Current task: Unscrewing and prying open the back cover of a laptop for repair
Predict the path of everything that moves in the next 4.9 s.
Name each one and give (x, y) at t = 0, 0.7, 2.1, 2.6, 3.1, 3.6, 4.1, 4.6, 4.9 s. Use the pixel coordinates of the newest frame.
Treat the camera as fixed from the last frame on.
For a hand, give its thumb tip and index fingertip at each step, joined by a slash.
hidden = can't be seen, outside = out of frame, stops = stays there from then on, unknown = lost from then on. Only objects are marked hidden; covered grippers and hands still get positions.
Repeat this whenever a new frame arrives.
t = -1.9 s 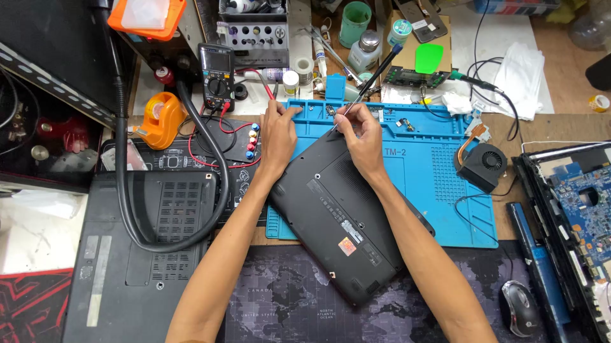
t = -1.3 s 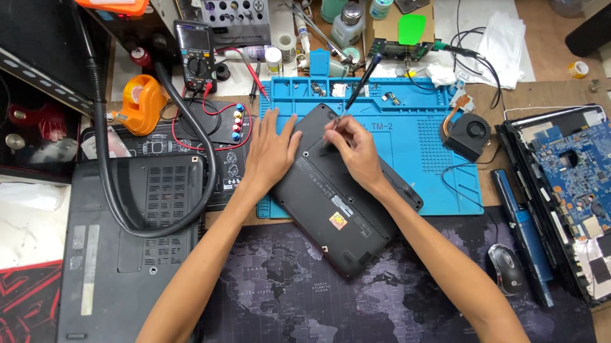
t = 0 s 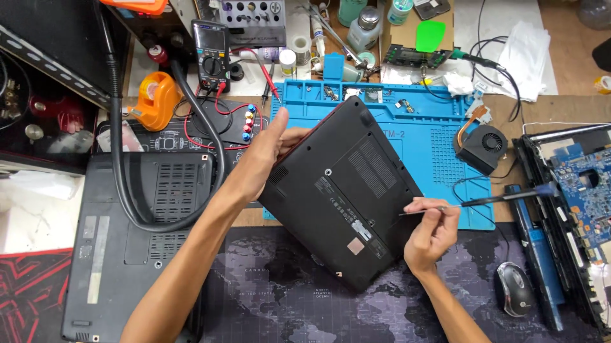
small black laptop with red trim: (344, 192) (341, 195) (355, 201) (358, 193) (356, 193) (358, 196) (366, 196) (352, 175) (350, 170)
long screwdriver with black and blue handle: (479, 201) (462, 184) (519, 186) (491, 143) (453, 142) (476, 141) (523, 159) (490, 96) (478, 86)
left hand: (283, 111)/(327, 137) (267, 109)/(317, 137) (258, 158)/(302, 159) (280, 134)/(316, 141) (302, 125)/(319, 147) (314, 144)/(311, 145) (300, 148)/(302, 146) (276, 147)/(279, 144) (273, 146)/(275, 141)
right hand: (436, 208)/(423, 208) (434, 200)/(418, 209) (474, 200)/(459, 205) (463, 168)/(446, 175) (436, 166)/(427, 173) (457, 163)/(442, 170) (497, 180)/(477, 185) (474, 113)/(457, 123) (463, 101)/(449, 111)

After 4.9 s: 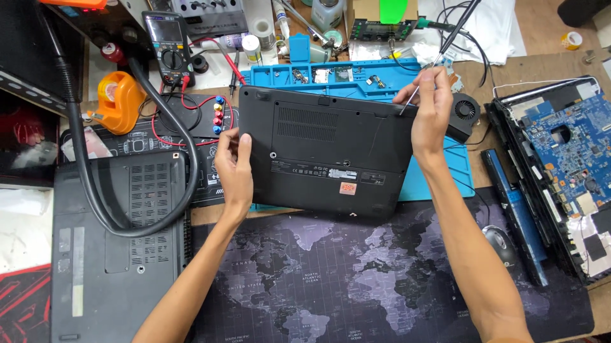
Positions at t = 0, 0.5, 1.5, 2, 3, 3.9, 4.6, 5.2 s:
long screwdriver with black and blue handle: (442, 52) (423, 70) (373, 119) (374, 144) (370, 134) stops
left hand: (244, 137)/(247, 132) (251, 127)/(262, 134) (302, 143)/(307, 117) (374, 147)/(386, 134) (366, 142)/(373, 144) (376, 150)/(367, 139) (373, 147)/(371, 148) (366, 154)/(355, 147)
right hand: (430, 70)/(418, 82) (414, 92)/(403, 104) (355, 144)/(355, 135) (357, 154)/(361, 149) (366, 129)/(375, 116) (368, 137)/(363, 127) (371, 141)/(360, 127) (368, 151)/(359, 133)

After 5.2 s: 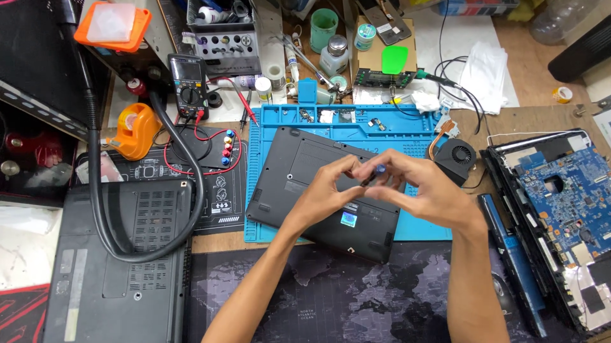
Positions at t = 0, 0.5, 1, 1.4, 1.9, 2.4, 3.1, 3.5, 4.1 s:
long screwdriver with black and blue handle: (369, 179) (368, 181) (371, 175) (412, 143) (372, 161) (379, 163) (377, 164) (383, 161) (373, 149)
left hand: (367, 192)/(356, 185) (372, 195)/(360, 184) (352, 200)/(350, 193) (352, 187)/(349, 184) (283, 121)/(281, 125) (276, 115)/(280, 112) (267, 122)/(274, 115) (269, 124)/(274, 117) (251, 190)/(262, 178)
right hand: (369, 192)/(361, 175) (364, 191)/(360, 182) (381, 174)/(366, 164) (405, 142)/(401, 127) (349, 156)/(343, 147) (350, 155)/(345, 145) (351, 153)/(344, 146) (359, 149)/(353, 139) (363, 151)/(353, 141)

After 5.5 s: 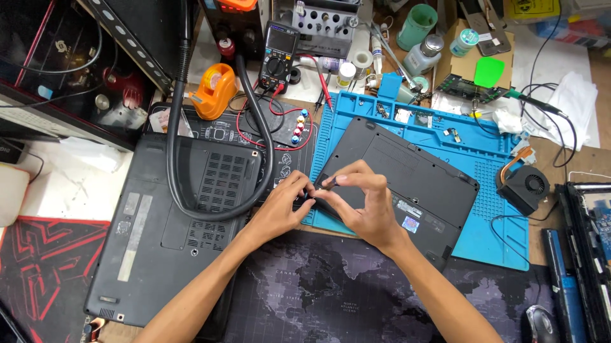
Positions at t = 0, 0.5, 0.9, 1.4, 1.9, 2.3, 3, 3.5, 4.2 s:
left hand: (312, 202)/(311, 198) (311, 203)/(309, 198) (313, 204)/(319, 185) (313, 203)/(309, 200) stops
right hand: (321, 192)/(340, 179) (315, 187)/(325, 179) (322, 181)/(317, 174) (318, 184)/(321, 171) (323, 185)/(326, 175) (325, 182)/(325, 170) (323, 179)/(321, 167) (320, 185)/(323, 173) (317, 188)/(321, 172)

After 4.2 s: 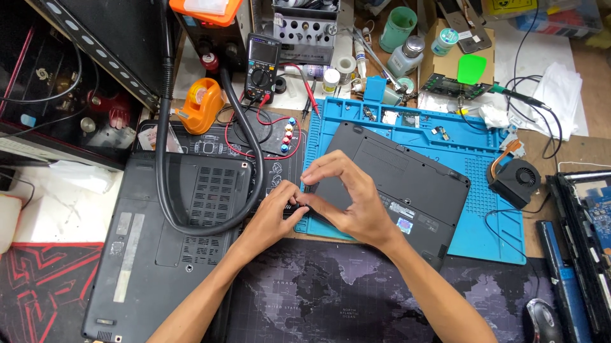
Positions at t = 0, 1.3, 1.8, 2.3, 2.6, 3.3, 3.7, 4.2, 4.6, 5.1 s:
long screwdriver with black and blue handle: (305, 189) (306, 186) (311, 183) (351, 171) (377, 165) (406, 162) (409, 162) stops
left hand: (306, 210)/(299, 207) (306, 211)/(301, 207) (306, 208)/(303, 205) (307, 207)/(305, 205) (306, 206)/(305, 204) (309, 197)/(306, 199) (327, 154)/(321, 157) (340, 104)/(340, 105) (327, 114)/(332, 114) (324, 117)/(337, 108)
right hand: (303, 197)/(305, 181) (307, 192)/(309, 178) (314, 188)/(317, 171) (352, 174)/(342, 158) (363, 168)/(356, 156) (397, 167)/(377, 165) (394, 167)/(379, 161) stops

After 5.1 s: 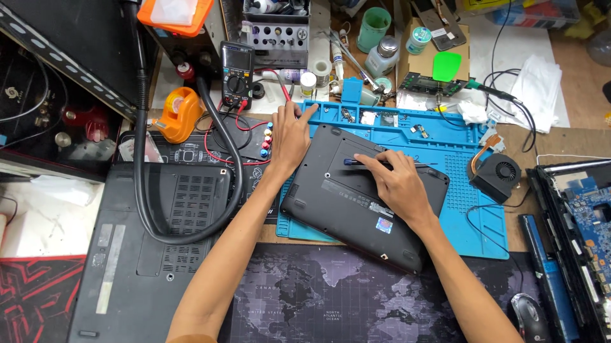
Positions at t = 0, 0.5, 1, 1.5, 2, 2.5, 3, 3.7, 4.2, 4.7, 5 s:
long screwdriver with black and blue handle: (389, 163) (388, 163) (388, 163) (387, 163) (388, 164) (389, 164) (394, 162) (453, 135) (449, 140) (441, 141) (442, 134)
left hand: (302, 120)/(315, 111) (303, 120)/(315, 114) (300, 118)/(308, 110) (303, 119)/(311, 110) (304, 119)/(314, 110) (303, 121)/(313, 112) (306, 121)/(315, 116) (383, 159)/(388, 142) (387, 165)/(387, 149) stops
right hand: (371, 166)/(359, 160) (371, 167)/(359, 160) (371, 167)/(359, 159) (371, 166)/(360, 160) (371, 166)/(359, 159) (372, 166)/(360, 159) (378, 163)/(364, 156) (457, 130)/(507, 113) (450, 136)/(484, 119) (439, 134)/(475, 119) (443, 127)/(481, 110)

